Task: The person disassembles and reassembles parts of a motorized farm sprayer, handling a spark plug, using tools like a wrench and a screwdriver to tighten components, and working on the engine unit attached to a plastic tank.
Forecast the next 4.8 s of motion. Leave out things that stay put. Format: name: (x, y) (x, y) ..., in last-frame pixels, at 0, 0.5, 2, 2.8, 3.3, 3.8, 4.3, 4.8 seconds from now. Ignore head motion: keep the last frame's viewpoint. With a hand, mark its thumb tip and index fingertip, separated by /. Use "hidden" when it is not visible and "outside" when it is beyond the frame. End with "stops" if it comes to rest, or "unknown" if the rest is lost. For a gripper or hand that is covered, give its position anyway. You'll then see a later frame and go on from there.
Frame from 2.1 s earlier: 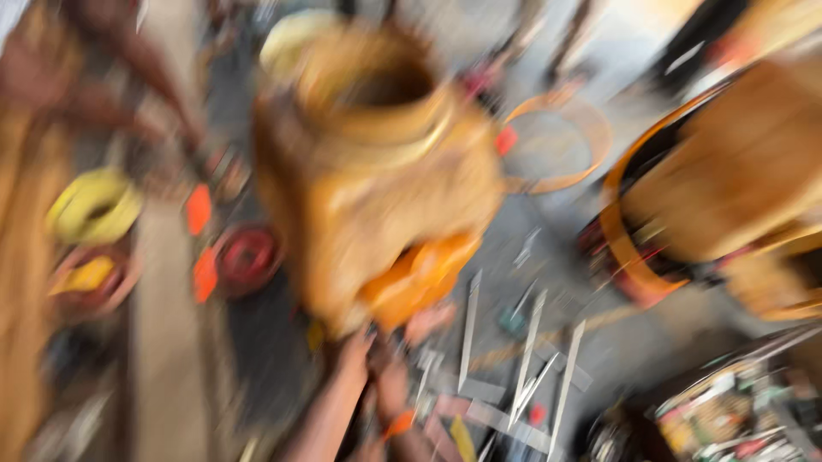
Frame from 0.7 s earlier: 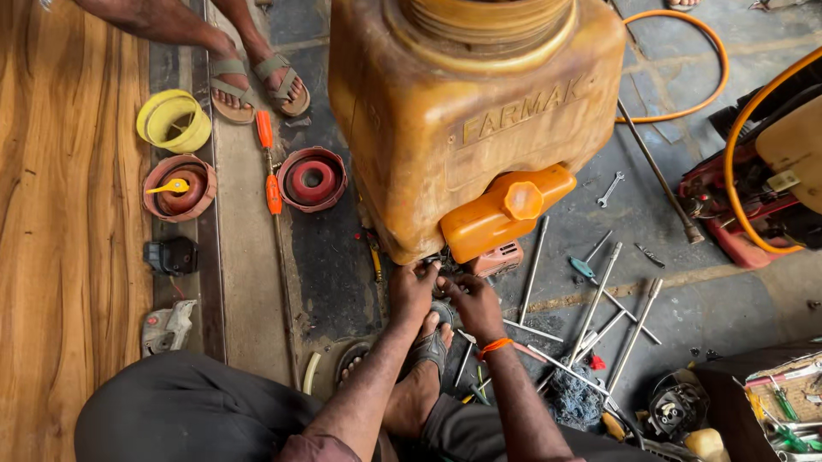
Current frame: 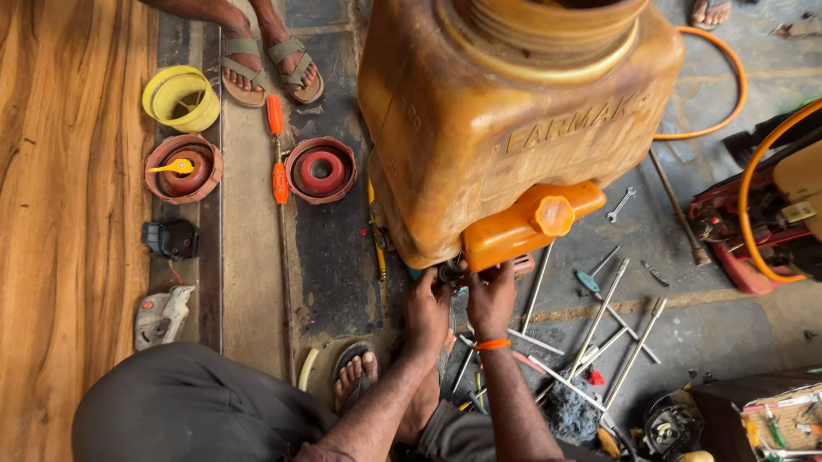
left hand: (446, 283)/(441, 270) (449, 285)/(453, 264) (453, 263)/(447, 253) (446, 267)/(439, 257) (453, 276)/(457, 264) (453, 263)/(439, 255) (454, 254)/(441, 254) (457, 257)/(454, 260)
right hand: (465, 264)/(482, 252) (462, 258)/(469, 255) (462, 283)/(465, 285) (468, 261)/(483, 264) (464, 255)/(479, 242) (470, 272)/(470, 264) (447, 277)/(445, 278) (457, 288)/(473, 282)

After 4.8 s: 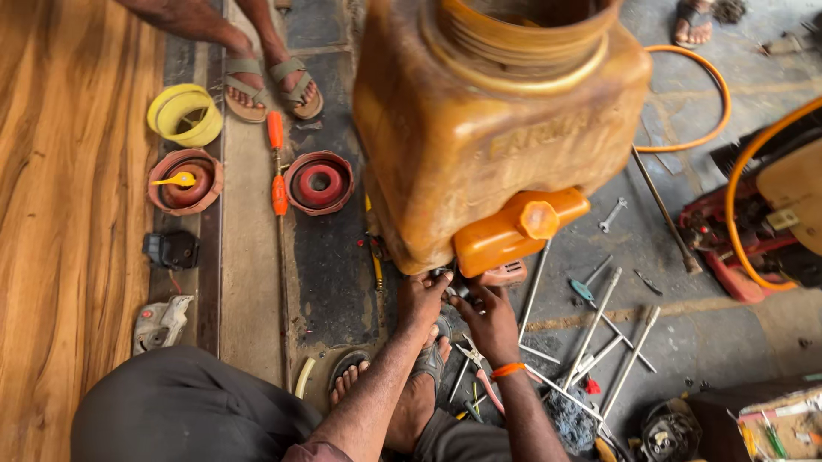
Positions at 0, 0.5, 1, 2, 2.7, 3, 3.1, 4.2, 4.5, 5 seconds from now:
left hand: (454, 268)/(451, 271) (446, 285)/(440, 263) (449, 297)/(453, 278) (450, 260)/(441, 263) (453, 268)/(449, 267) (447, 284)/(440, 259) (450, 294)/(444, 266) (462, 270)/(457, 278) (454, 271)/(453, 283) (461, 266)/(460, 276)
right hand: (454, 299)/(470, 293) (466, 269)/(477, 261) (471, 277)/(479, 268) (450, 287)/(444, 285) (465, 293)/(482, 285) (474, 271)/(490, 262) (471, 270)/(485, 260) (449, 293)/(451, 277) (454, 287)/(460, 286) (469, 282)/(485, 275)

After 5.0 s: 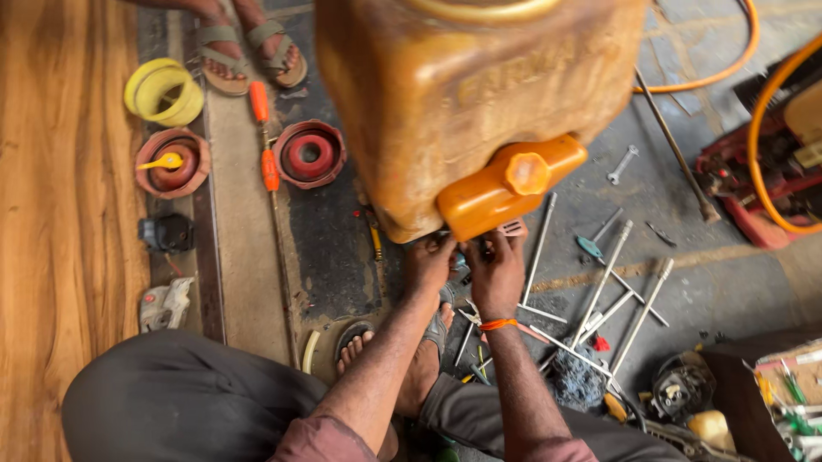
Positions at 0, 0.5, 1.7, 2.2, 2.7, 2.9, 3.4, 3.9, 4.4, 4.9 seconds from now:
left hand: (457, 228)/(457, 239) (449, 250)/(434, 230) (444, 232)/(444, 244) (444, 251)/(440, 246) (453, 264)/(447, 245) (458, 269)/(454, 248) (450, 236)/(448, 245) (444, 250)/(436, 240) (443, 250)/(431, 238) (445, 258)/(435, 243)
right hand: (464, 244)/(482, 236) (461, 237)/(479, 226) (446, 249)/(444, 247) (463, 255)/(477, 240) (470, 235)/(471, 233) (469, 238)/(459, 241) (447, 263)/(447, 243) (464, 271)/(474, 258) (477, 260)/(478, 239) (464, 236)/(479, 220)

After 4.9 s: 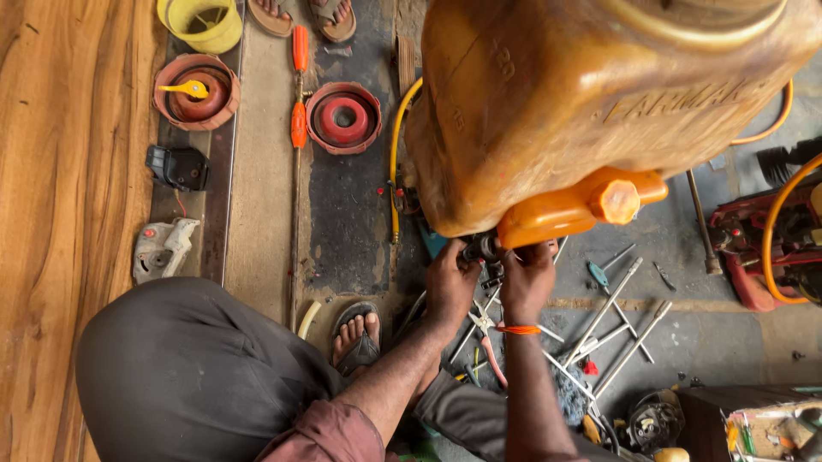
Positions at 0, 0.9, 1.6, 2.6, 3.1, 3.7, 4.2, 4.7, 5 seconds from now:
small black and metal carburetor part: (485, 246) (482, 250) (476, 257) (481, 243) (470, 247) (469, 255) (470, 250) (468, 258) (481, 248)
left hand: (475, 259)/(469, 242) (484, 247)/(476, 245) (475, 237)/(468, 242) (472, 251)/(465, 243) (470, 265)/(466, 250) (468, 241)/(463, 244) stops
right hand: (500, 242)/(516, 229) (503, 253)/(499, 242) (469, 271)/(468, 265) (489, 253)/(509, 241) (476, 243)/(481, 232) (463, 267)/(466, 250) (469, 255)/(465, 252) (472, 266)/(467, 267) (491, 262)/(488, 251)

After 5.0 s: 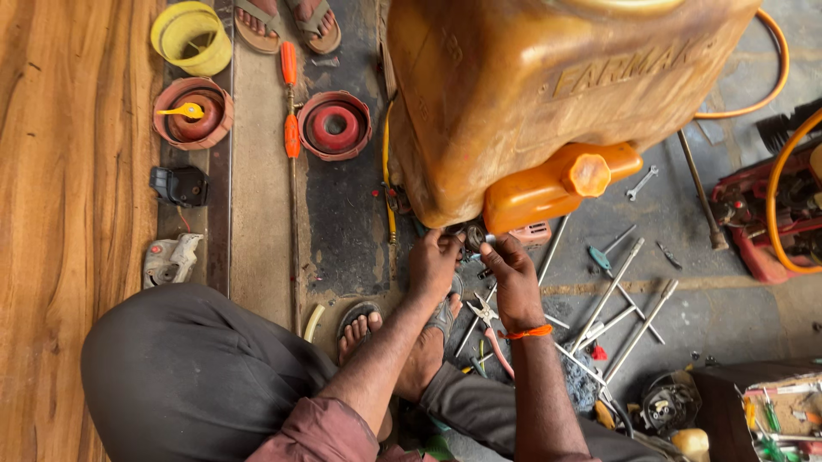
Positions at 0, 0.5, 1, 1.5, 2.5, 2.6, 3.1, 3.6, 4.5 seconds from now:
left hand: (461, 235)/(456, 233) (464, 253)/(459, 238) (471, 264)/(466, 240) (464, 238)/(456, 236) (461, 236)/(458, 230) (463, 236)/(461, 228) (464, 246)/(462, 231) (453, 234)/(454, 236) (464, 234)/(461, 235)
right hand: (483, 251)/(480, 241) (481, 232)/(488, 221) (474, 226)/(481, 217) (479, 239)/(484, 234) (476, 255)/(476, 243) (478, 247)/(477, 236) (480, 221)/(481, 224) (477, 231)/(482, 234) (474, 257)/(469, 256)

